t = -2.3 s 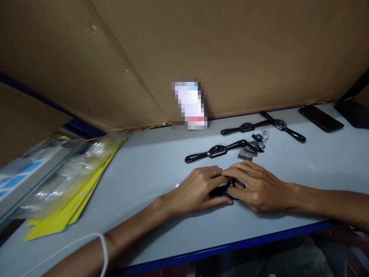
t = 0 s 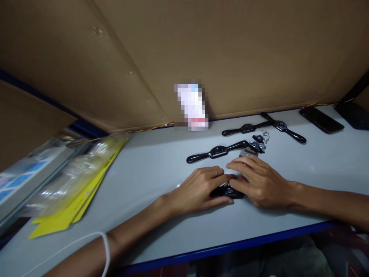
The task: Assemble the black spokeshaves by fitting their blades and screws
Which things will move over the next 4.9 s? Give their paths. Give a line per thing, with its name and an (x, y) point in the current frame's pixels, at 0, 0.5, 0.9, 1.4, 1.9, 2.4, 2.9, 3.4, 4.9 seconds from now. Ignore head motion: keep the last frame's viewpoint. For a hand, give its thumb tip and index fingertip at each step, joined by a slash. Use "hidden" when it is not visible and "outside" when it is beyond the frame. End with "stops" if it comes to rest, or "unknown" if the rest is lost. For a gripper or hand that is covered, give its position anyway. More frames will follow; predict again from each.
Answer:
black spokeshave body: (229, 191) (230, 191) (229, 190) (231, 189) (232, 189) (232, 189) (232, 190) (235, 184) (213, 142)
slotted steel blade: hidden hidden (231, 185) (231, 185) (231, 185) (231, 185) (232, 186) (261, 137) (259, 137)
small silver screw: (233, 185) (234, 184) (230, 182) (230, 174) (255, 137) (258, 137) hidden hidden hidden
left hand: (235, 201)/(234, 182) (234, 200)/(234, 179) (235, 201)/(229, 176) (233, 199)/(222, 182) (233, 199)/(229, 182) (234, 199)/(229, 183) (234, 199)/(228, 180) (230, 192)/(229, 173) (211, 147)/(210, 139)
right hand: (236, 181)/(234, 184) (240, 181)/(237, 185) (234, 184)/(234, 185) (235, 175)/(231, 177) (258, 138)/(257, 142) (261, 134)/(259, 135) (234, 182)/(238, 184) (263, 132)/(265, 137) (275, 127)/(279, 120)

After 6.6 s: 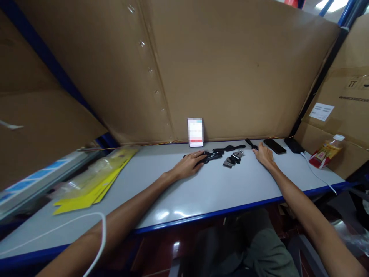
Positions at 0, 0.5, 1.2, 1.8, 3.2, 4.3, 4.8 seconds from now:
black spokeshave body: (258, 149) (235, 161) (227, 179) stops
left hand: (202, 163)/(207, 156) (210, 166)/(214, 151) (217, 182)/(220, 178) stops
right hand: (254, 149)/(260, 146) (232, 164)/(234, 161) (229, 160)/(232, 157) (224, 162)/(223, 160) (227, 163)/(225, 163) (225, 167)/(224, 161) (225, 163)/(226, 158)

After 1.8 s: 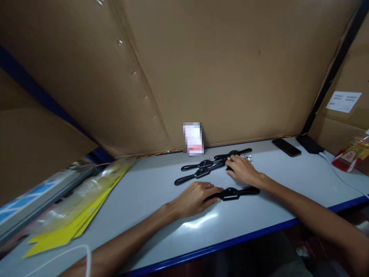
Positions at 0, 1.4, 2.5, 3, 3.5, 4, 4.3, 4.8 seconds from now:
slotted steel blade: hidden (228, 172) (230, 168) (230, 165) (230, 182) (229, 188) stops
right hand: (228, 170)/(227, 168) (232, 171)/(230, 171) (230, 176)/(228, 168) (230, 171)/(231, 165) (230, 177)/(232, 177) (232, 183)/(233, 185) (229, 184)/(231, 187) (231, 185)/(233, 188)

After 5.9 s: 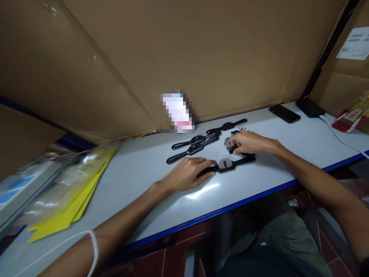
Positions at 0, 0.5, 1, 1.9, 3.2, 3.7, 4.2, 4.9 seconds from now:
black blade clamp cap: (232, 148) (227, 160) (226, 165) stops
small silver screw: hidden hidden hidden (242, 126) (226, 146) (225, 150) (220, 162) (219, 161)
right hand: (236, 153)/(234, 149) (225, 158)/(227, 158) (228, 139)/(230, 141) (243, 129)/(242, 132) (222, 143)/(226, 144) (223, 146)/(224, 148) (221, 159)/(223, 162) (222, 162)/(223, 164)

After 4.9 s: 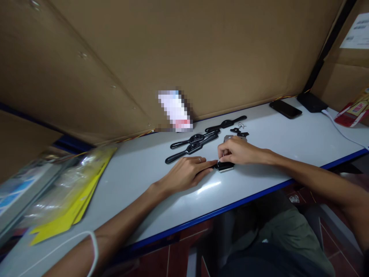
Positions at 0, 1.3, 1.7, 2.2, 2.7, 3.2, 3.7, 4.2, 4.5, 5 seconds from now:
right hand: (221, 160)/(222, 163) (222, 155)/(219, 157) (219, 159)/(232, 164) (217, 160)/(230, 165) (218, 157)/(230, 162) (218, 157)/(231, 162) (217, 158)/(233, 163) (219, 156)/(228, 161) (221, 162)/(225, 159) (222, 162)/(225, 158)

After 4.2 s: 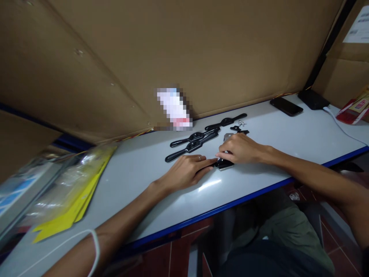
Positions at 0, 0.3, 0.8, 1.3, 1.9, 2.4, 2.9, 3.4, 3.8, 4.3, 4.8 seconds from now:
right hand: (219, 154)/(228, 159) (221, 160)/(225, 157) (222, 160)/(225, 156) (225, 146)/(233, 151) (232, 156)/(231, 158) (235, 157)/(233, 159) (230, 153)/(227, 156) (222, 159)/(227, 156) (222, 159)/(227, 156) stops

